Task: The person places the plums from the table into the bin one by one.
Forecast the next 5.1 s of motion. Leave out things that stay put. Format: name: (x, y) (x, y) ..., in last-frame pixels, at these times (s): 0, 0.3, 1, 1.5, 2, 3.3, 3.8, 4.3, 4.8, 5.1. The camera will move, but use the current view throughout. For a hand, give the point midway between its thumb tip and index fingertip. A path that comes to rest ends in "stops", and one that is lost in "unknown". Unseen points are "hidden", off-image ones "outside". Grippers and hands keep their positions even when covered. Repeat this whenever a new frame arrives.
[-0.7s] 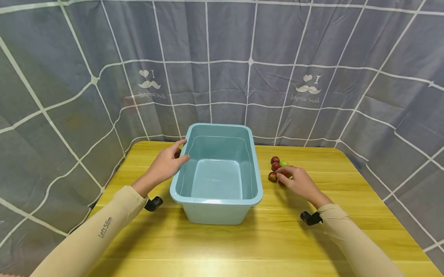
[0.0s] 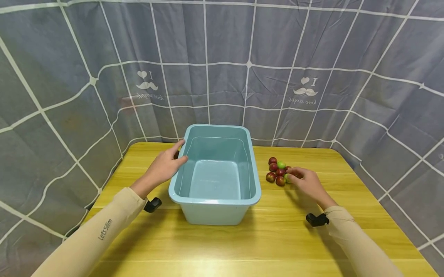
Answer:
right hand: (285, 174) (295, 173) (302, 173) (302, 174) (299, 175) (295, 176) (296, 176) stops

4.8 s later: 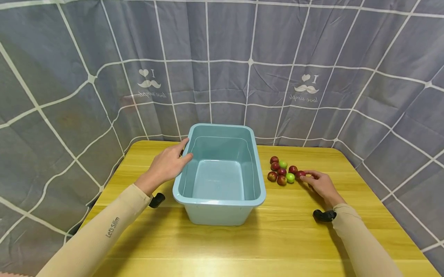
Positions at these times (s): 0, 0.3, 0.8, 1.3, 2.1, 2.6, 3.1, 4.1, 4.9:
red plum: (300, 175) (301, 175) (304, 175) (305, 174) (297, 161) (291, 149) (283, 137) (264, 124) (242, 119)
right hand: (300, 174) (301, 175) (302, 175) (304, 174) (298, 161) (291, 150) (283, 138) (265, 126) (245, 121)

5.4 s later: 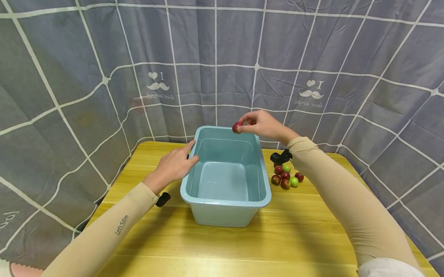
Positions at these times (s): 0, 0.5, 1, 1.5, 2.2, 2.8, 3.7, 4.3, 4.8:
red plum: (237, 128) (230, 131) (229, 134) (227, 135) (244, 171) stops
right hand: (236, 128) (228, 132) (226, 135) (224, 137) (228, 134) (242, 135) (262, 143) (279, 150) (291, 157)

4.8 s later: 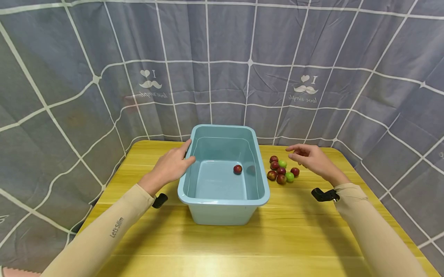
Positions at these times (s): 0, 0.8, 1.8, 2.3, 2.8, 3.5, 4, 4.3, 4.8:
right hand: (286, 153) (295, 164) (293, 173) (293, 175) (291, 176) (295, 170) stops

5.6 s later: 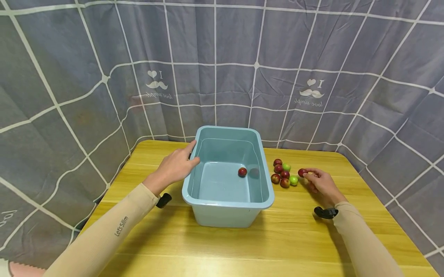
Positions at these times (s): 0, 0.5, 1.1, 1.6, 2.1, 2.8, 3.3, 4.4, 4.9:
red plum: (302, 172) (300, 165) (295, 155) (291, 148) (285, 139) (270, 128) (259, 123) (235, 123) (228, 128)
right hand: (302, 172) (300, 164) (295, 155) (292, 148) (286, 138) (271, 127) (260, 123) (235, 121) (227, 128)

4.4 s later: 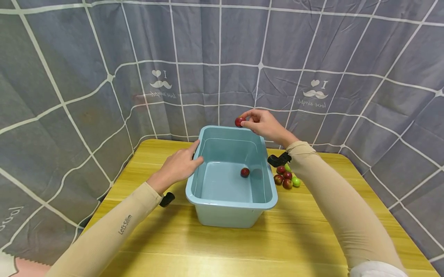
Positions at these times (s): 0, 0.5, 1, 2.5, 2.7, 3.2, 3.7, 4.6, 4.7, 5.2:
red plum: (239, 122) (232, 128) (231, 133) (230, 168) stops
right hand: (238, 121) (231, 128) (229, 132) (253, 135) (261, 137) (277, 143) (292, 152) (303, 164) (303, 166) (302, 173)

